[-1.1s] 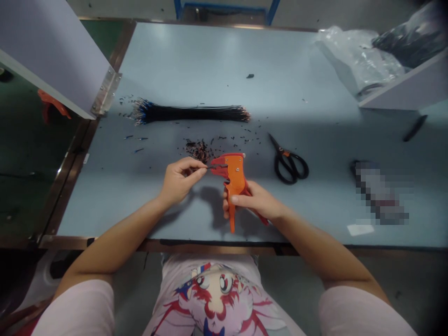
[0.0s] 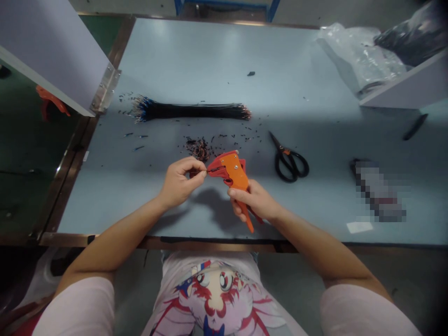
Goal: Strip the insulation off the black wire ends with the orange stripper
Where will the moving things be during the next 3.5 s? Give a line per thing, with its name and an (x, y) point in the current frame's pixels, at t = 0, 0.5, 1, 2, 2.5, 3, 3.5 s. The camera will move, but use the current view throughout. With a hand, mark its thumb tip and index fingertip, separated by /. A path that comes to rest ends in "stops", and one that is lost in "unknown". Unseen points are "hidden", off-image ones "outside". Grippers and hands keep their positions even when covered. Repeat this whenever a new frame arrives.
short black wire piece: (209, 171) (202, 159) (205, 162) (219, 179) (224, 183) (224, 185) (216, 180)
left hand: (206, 173)/(206, 177) (200, 159)/(200, 157) (203, 158)/(202, 158) (218, 180)/(216, 179) (224, 187)/(224, 185) (224, 188)/(224, 186) (222, 181)/(221, 181)
right hand: (226, 193)/(236, 206) (232, 186)/(231, 185) (231, 186)/(226, 187) (236, 195)/(226, 193) (234, 198)/(229, 200) (232, 197)/(230, 202) (222, 183)/(225, 194)

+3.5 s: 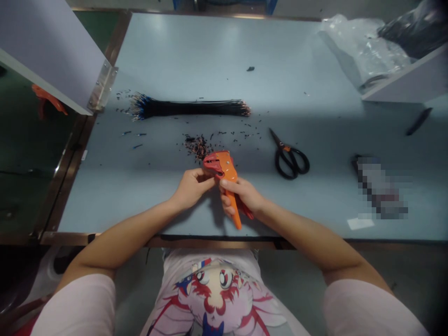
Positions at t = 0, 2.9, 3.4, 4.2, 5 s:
orange wire stripper: (227, 176) (234, 165) stops
left hand: (221, 179)/(220, 178) (179, 187)/(178, 179) (193, 167)/(190, 168) unknown
right hand: (221, 181)/(224, 192) (230, 167)/(224, 174) stops

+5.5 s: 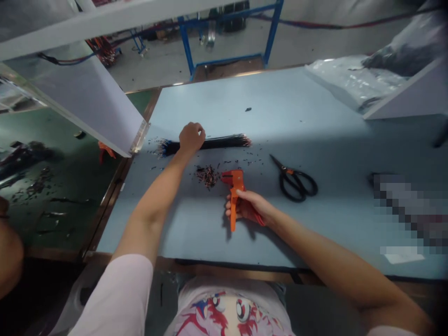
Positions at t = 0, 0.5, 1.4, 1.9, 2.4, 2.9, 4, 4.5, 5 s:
orange wire stripper: (237, 189) (236, 191) (237, 190) (236, 190) (240, 190) (261, 179) (275, 172) stops
long black wire: hidden hidden (196, 129) (209, 125) (198, 129) (204, 200) (238, 180) stops
left hand: (203, 132)/(202, 133) (207, 138)/(206, 141) (192, 134)/(194, 133) (205, 130)/(209, 128) (198, 135)/(200, 134) (225, 198)/(226, 195) (193, 174)/(189, 184) (192, 174)/(188, 184) (199, 178)/(197, 183)
right hand: (234, 191)/(229, 198) (232, 191)/(228, 198) (233, 190)/(228, 198) (233, 191)/(229, 198) (234, 194)/(232, 195) (250, 189)/(251, 180) (263, 178)/(261, 174) (262, 178)/(262, 173) (267, 178)/(263, 171)

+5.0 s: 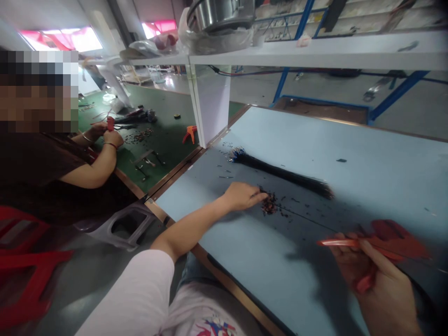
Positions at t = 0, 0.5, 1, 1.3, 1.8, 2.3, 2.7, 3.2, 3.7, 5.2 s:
orange wire stripper: (382, 246) (383, 247) (396, 250) (411, 255) (381, 244) (324, 239) (333, 239) (323, 241) (324, 240) (316, 241)
long black wire: (315, 223) (317, 224) (323, 222) (329, 221) (315, 221) (253, 231) (254, 213) (239, 207) (239, 197) (249, 198)
left hand: (268, 196)/(256, 199) (262, 187)/(247, 195) (270, 203)/(267, 206) (260, 196)/(259, 198) (244, 195)/(244, 194) (290, 238)/(286, 237) (276, 229)/(272, 228) (277, 211)/(275, 213) (275, 210)/(277, 210) (278, 221)/(283, 223)
right hand: (356, 245)/(358, 235) (357, 244)/(360, 235) (368, 248)/(374, 238) (383, 247)/(408, 237) (353, 240)/(354, 237) (306, 242)/(304, 234) (312, 241)/(310, 233) (301, 245)/(298, 237) (304, 251)/(299, 244) (298, 253)/(295, 247)

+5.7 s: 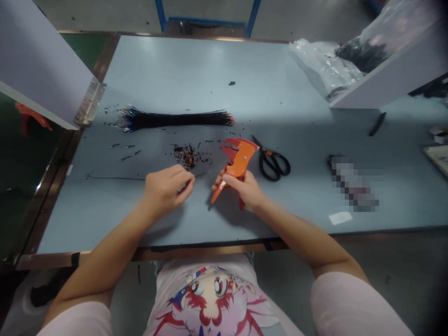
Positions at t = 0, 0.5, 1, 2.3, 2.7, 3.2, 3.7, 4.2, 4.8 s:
orange wire stripper: (238, 164) (224, 179) (226, 179) (224, 181) (223, 182) (228, 178) (225, 181) stops
left hand: (191, 180)/(193, 182) (189, 177)/(193, 175) (185, 173)/(190, 172) (187, 176)/(193, 175) stops
right hand: (222, 177)/(222, 176) (217, 197)/(212, 195) (218, 199)/(215, 199) (213, 198)/(222, 207) (214, 197)/(220, 205) (219, 194)/(220, 199) (217, 197)/(217, 199) (216, 196)/(221, 204) (215, 195)/(223, 205)

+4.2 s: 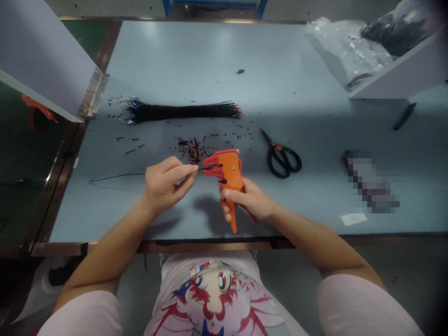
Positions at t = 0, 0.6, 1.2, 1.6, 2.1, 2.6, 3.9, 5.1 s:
right hand: (221, 193)/(226, 201) (220, 192)/(228, 202) (220, 193)/(227, 204) (220, 193)/(226, 203) (217, 192)/(227, 204) (220, 183)/(227, 196) (219, 196)/(216, 193) (221, 197)/(219, 198)

